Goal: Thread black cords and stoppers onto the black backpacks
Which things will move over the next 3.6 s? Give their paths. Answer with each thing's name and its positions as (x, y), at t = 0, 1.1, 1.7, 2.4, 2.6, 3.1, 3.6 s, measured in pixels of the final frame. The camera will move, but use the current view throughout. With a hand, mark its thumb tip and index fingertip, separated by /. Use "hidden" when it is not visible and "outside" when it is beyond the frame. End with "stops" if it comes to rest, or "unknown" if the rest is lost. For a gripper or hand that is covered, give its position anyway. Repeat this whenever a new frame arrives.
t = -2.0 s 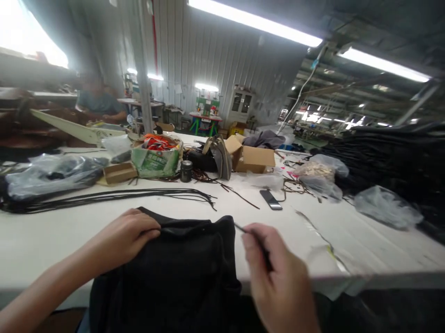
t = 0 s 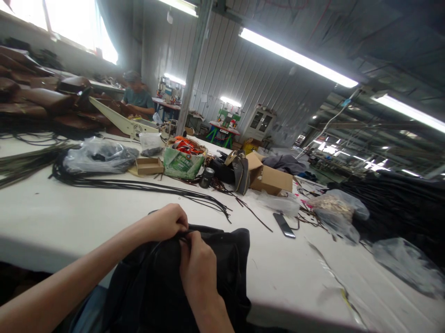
black backpack: (174, 285) (204, 296) (193, 296) (187, 295) (186, 296) (187, 293) (189, 286)
black cord: (185, 238) (276, 288) (226, 246) (221, 236) stops
left hand: (183, 228)/(186, 234) (206, 206)/(206, 202) (214, 237)/(219, 241) (217, 234)/(220, 232) (215, 236)/(217, 235) (213, 238)/(217, 234) (224, 238)/(217, 235)
right hand: (189, 245)/(184, 242) (269, 254)/(255, 254) (229, 249)/(226, 257) (225, 241)/(222, 246) (224, 242)/(221, 247) stops

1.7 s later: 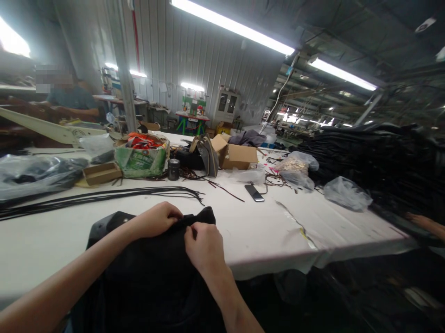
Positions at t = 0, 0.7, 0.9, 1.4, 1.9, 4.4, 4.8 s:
black backpack: (153, 282) (146, 284) (146, 285) (145, 281) (147, 275) (108, 263) (108, 263)
black cord: (189, 227) (184, 219) (184, 219) (183, 224) (184, 222) (155, 185) (150, 194)
left hand: (176, 222)/(184, 225) (180, 218)/(186, 216) (179, 221)/(184, 219) (175, 224)/(183, 219) (188, 220)/(184, 220) (139, 83)/(147, 107) (126, 109)/(152, 125)
right hand: (192, 228)/(190, 236) (188, 222)/(187, 228) (187, 223)/(187, 230) (188, 226)/(186, 231) (189, 226)/(186, 230) (137, 91)/(145, 122) (119, 131)/(117, 154)

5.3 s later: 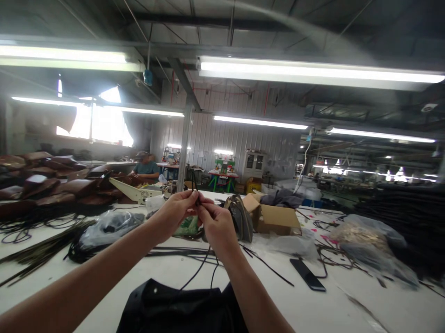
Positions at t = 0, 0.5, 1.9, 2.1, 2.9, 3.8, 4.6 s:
black backpack: (179, 313) (179, 313) (179, 313) (179, 313) outside outside outside
black cord: (208, 252) (212, 221) (196, 252) (196, 262) (152, 281) outside outside
left hand: (205, 192)/(205, 201) (222, 147)/(224, 158) (202, 193)/(206, 200) (180, 235)/(175, 234) outside outside outside/(112, 328)
right hand: (197, 205)/(192, 218) (215, 161)/(209, 166) (193, 206)/(196, 202) (184, 234)/(186, 239) (159, 277)/(168, 283) outside (134, 322)/outside

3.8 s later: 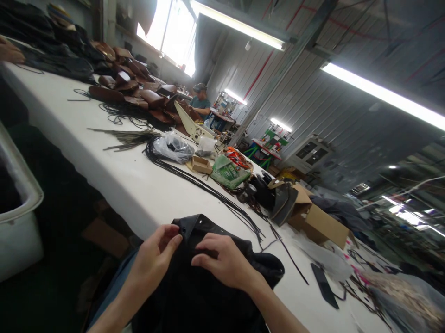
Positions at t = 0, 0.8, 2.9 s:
black backpack: (202, 291) (207, 296) (210, 303)
black cord: (179, 233) (185, 245) hidden
left hand: (181, 235)/(178, 231) (189, 246)/(184, 227) unknown
right hand: (194, 256)/(195, 256) (199, 235)/(192, 237) (204, 205)/(204, 228)

